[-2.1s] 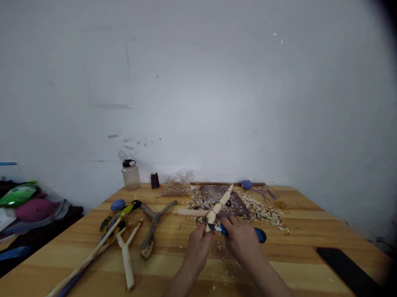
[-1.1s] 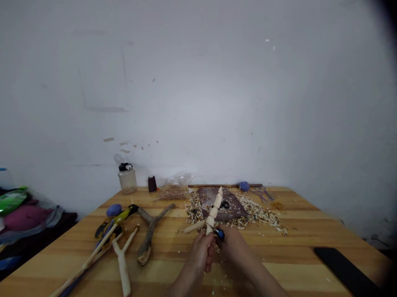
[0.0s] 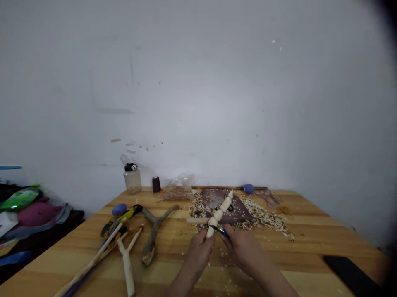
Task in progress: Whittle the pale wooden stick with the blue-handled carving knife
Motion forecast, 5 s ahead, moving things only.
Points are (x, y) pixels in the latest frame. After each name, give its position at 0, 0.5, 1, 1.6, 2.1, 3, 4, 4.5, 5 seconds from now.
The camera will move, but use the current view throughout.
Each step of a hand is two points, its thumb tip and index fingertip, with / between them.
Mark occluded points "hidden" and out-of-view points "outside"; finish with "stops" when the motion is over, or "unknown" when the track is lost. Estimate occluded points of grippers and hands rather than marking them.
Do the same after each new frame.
right hand: (224, 235)/(225, 238) (219, 236)/(218, 239) (224, 227)/(228, 236) (224, 235)/(225, 239) (224, 235)/(225, 239) (222, 234)/(223, 239) (219, 236)/(222, 245) (227, 239)/(218, 231) (229, 237)/(222, 233)

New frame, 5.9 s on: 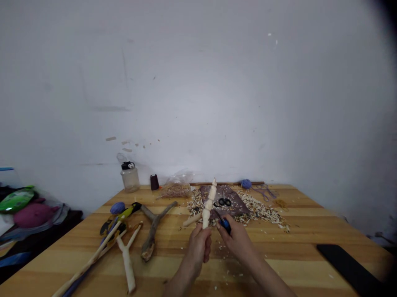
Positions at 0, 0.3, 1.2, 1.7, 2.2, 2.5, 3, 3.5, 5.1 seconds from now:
pale carved forked wooden stick: (207, 214) (211, 215) (211, 216) (211, 216) (211, 214) (213, 215) (212, 215) (213, 213) (215, 216)
blue-handled carving knife: (226, 225) (232, 233) (232, 235) (222, 231) (229, 227) (234, 232) (234, 234) (223, 230) (226, 234)
left hand: (211, 229)/(208, 234) (212, 232)/(210, 237) (212, 232)/(209, 237) (214, 229)/(213, 236) (211, 225)/(211, 232) (213, 227)/(214, 232) (214, 228)/(214, 230) (211, 224)/(214, 231) (217, 232)/(218, 234)
right hand: (219, 224)/(219, 226) (225, 232)/(223, 229) (224, 231)/(222, 231) (222, 232)/(217, 231) (223, 226)/(221, 229) (228, 230)/(223, 227) (230, 230)/(223, 227) (218, 229)/(215, 227) (219, 233)/(218, 234)

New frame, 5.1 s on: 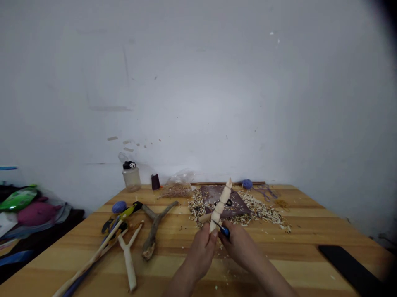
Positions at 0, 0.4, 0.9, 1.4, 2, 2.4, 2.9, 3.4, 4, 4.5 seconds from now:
pale carved forked wooden stick: (216, 216) (217, 219) (219, 218) (218, 217) (203, 211) (207, 215) (207, 215) (206, 217) (210, 217) (210, 216)
blue-handled carving knife: (226, 233) (225, 234) (232, 240) (237, 230) (234, 228) (229, 228) (234, 233) (232, 237) stops
left hand: (218, 231)/(219, 234) (213, 236)/(213, 235) (215, 232)/(216, 229) (213, 224)/(219, 234) (208, 222)/(207, 215) (213, 225)/(213, 221) (213, 233)/(210, 222) (211, 237)/(212, 232) (219, 230)/(216, 234) (221, 230)/(217, 228)
right hand: (220, 233)/(219, 234) (222, 236)/(219, 232) (221, 240)/(217, 238) (223, 222)/(225, 226) (222, 219)/(222, 220) (222, 226)/(218, 227) (229, 237)/(226, 234) stops

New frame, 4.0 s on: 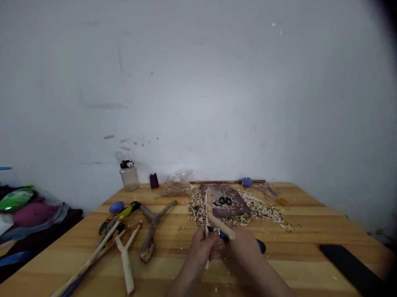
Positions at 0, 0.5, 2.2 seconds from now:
blue-handled carving knife: (233, 239) (232, 239) (225, 233)
right hand: (226, 238)/(225, 235) (227, 235)/(224, 234) (221, 238)/(216, 240)

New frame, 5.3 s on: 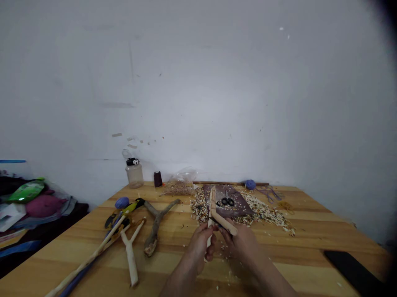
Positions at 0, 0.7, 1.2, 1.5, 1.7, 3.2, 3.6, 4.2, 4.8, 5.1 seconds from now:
blue-handled carving knife: hidden (229, 234) (227, 242) (224, 239) (222, 234) (234, 234) (234, 234) (239, 233) (234, 232) (232, 232)
left hand: (215, 225)/(217, 229) (214, 228)/(214, 232) (216, 235)/(217, 235) (214, 232)/(214, 228) (212, 234)/(211, 229) unknown

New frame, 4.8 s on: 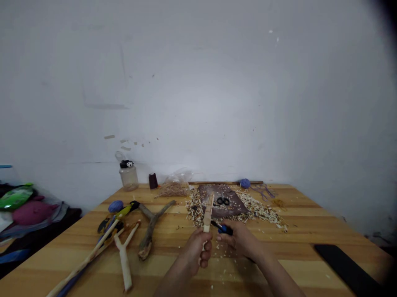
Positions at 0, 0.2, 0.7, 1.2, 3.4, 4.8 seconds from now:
blue-handled carving knife: (228, 231) (226, 232) (226, 234) (226, 241) (225, 237) (231, 233)
left hand: (212, 236)/(208, 238) (210, 237)/(207, 236) (211, 236)/(211, 238) (215, 234)/(214, 238) (208, 227)/(212, 240) (210, 230)/(210, 229)
right hand: (219, 237)/(221, 237) (217, 230)/(219, 234) (217, 230)/(220, 233) (215, 230)/(218, 234) (218, 239)/(211, 233) (227, 233)/(219, 225)

